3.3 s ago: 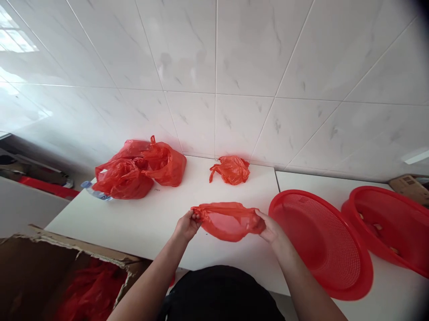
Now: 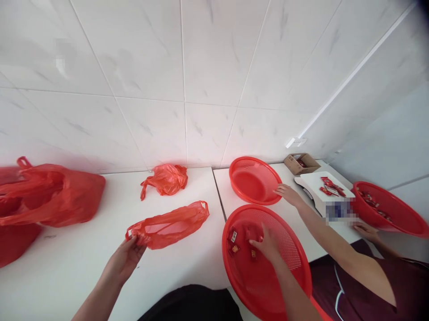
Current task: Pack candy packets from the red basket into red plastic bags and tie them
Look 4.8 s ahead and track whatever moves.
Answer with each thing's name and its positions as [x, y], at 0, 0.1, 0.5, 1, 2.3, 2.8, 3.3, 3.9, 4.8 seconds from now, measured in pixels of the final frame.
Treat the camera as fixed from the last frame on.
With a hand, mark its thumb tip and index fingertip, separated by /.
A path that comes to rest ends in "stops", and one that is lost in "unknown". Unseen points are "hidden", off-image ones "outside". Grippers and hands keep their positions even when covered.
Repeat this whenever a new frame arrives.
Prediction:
red plastic bag: [169, 226] [168, 224] [172, 225] [183, 229] [188, 225] [188, 226] [186, 226] [185, 222] [177, 217]
handful of red candy packets: [236, 237] [236, 237] [234, 237] [246, 230] [180, 229] [180, 229] [180, 229] [180, 229] hidden
handful of small wrapped candies: hidden hidden hidden [240, 253] [236, 256] hidden hidden [184, 224] hidden
left hand: [139, 237]/[137, 235] [139, 237]/[137, 235] [144, 243]/[140, 241] [150, 237]/[149, 244] [160, 227]/[162, 218] [158, 230]/[160, 222] [153, 233]/[155, 224] [155, 230]/[158, 219] [139, 222]/[134, 205]

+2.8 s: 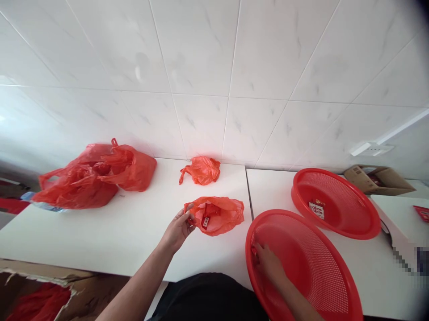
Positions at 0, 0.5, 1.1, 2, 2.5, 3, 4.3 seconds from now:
red plastic bag: [217, 216] [215, 215] [215, 212] [211, 204] [212, 208] [212, 235] [218, 230]
left hand: [191, 211]/[193, 205] [187, 212]/[189, 205] [190, 210]/[192, 202] [179, 199]/[177, 184] [175, 197]/[177, 192] [201, 211]/[204, 205] [203, 223]/[203, 224]

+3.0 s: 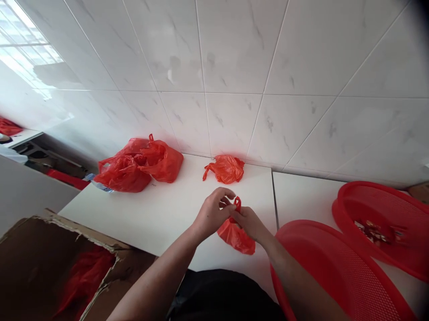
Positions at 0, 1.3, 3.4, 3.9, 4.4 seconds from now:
red plastic bag: [236, 234] [240, 230] [133, 206] stops
red plastic bag: [228, 168] [228, 168] [231, 167] [221, 188] [222, 211]
left hand: [230, 208]/[234, 203] [227, 220]/[227, 221] [230, 178]/[229, 176] [211, 191]/[214, 195] [208, 207]/[213, 207]
right hand: [230, 210]/[237, 224] [248, 207]/[242, 205] unknown

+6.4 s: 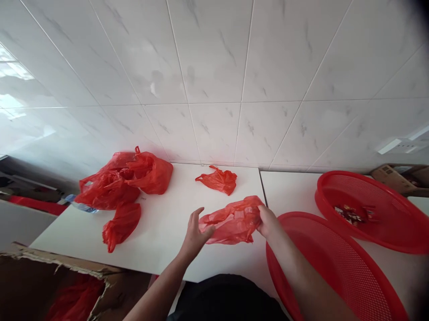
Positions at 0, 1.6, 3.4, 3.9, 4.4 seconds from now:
red plastic bag: [232, 222] [223, 215] [224, 208] stops
red plastic basket: [372, 210] [372, 210] hidden hidden [313, 237]
red plastic basket: [332, 270] [332, 270] [332, 270] [298, 226] [371, 215]
left hand: [214, 227]/[207, 213] [218, 220]/[220, 213] [265, 276]/[263, 257] [297, 244]/[292, 238] [232, 218]/[236, 213]

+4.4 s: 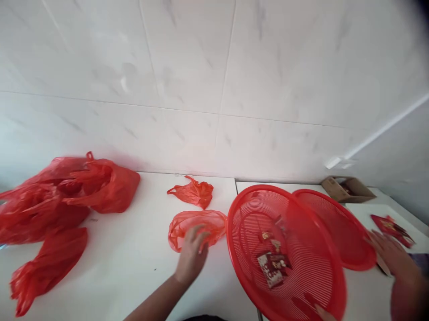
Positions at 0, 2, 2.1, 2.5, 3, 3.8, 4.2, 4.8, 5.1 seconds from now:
red plastic bag: [197, 229] [192, 241] [194, 243] [191, 244] [189, 243] [193, 240] [201, 265] [206, 286] [205, 284]
red plastic basket: [285, 254] [272, 263] stops
handful of assorted candy packets: [273, 261] hidden [270, 240] [210, 264] [169, 267] [169, 267] hidden hidden hidden
left hand: [206, 242]/[212, 236] [168, 247]/[164, 250] [168, 246]/[165, 250] [170, 245]/[170, 249] [164, 244]/[164, 244] [159, 241]/[160, 240] [181, 258]/[188, 259] [197, 265]/[199, 267] [190, 261]/[191, 262]

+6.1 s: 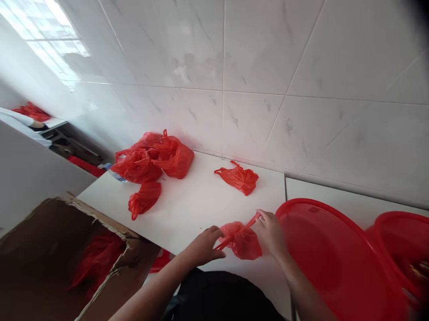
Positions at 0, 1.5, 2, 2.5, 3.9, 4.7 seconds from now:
red plastic bag: [241, 241] [162, 205] stops
red plastic bag: [239, 177] [239, 176] [249, 212] [231, 222] [238, 231] [230, 217]
red plastic basket: [335, 263] [335, 263] [335, 263] [335, 263] [335, 263] [344, 259]
left hand: [226, 258]/[228, 241] [238, 183]/[238, 173] [239, 221]/[243, 214] unknown

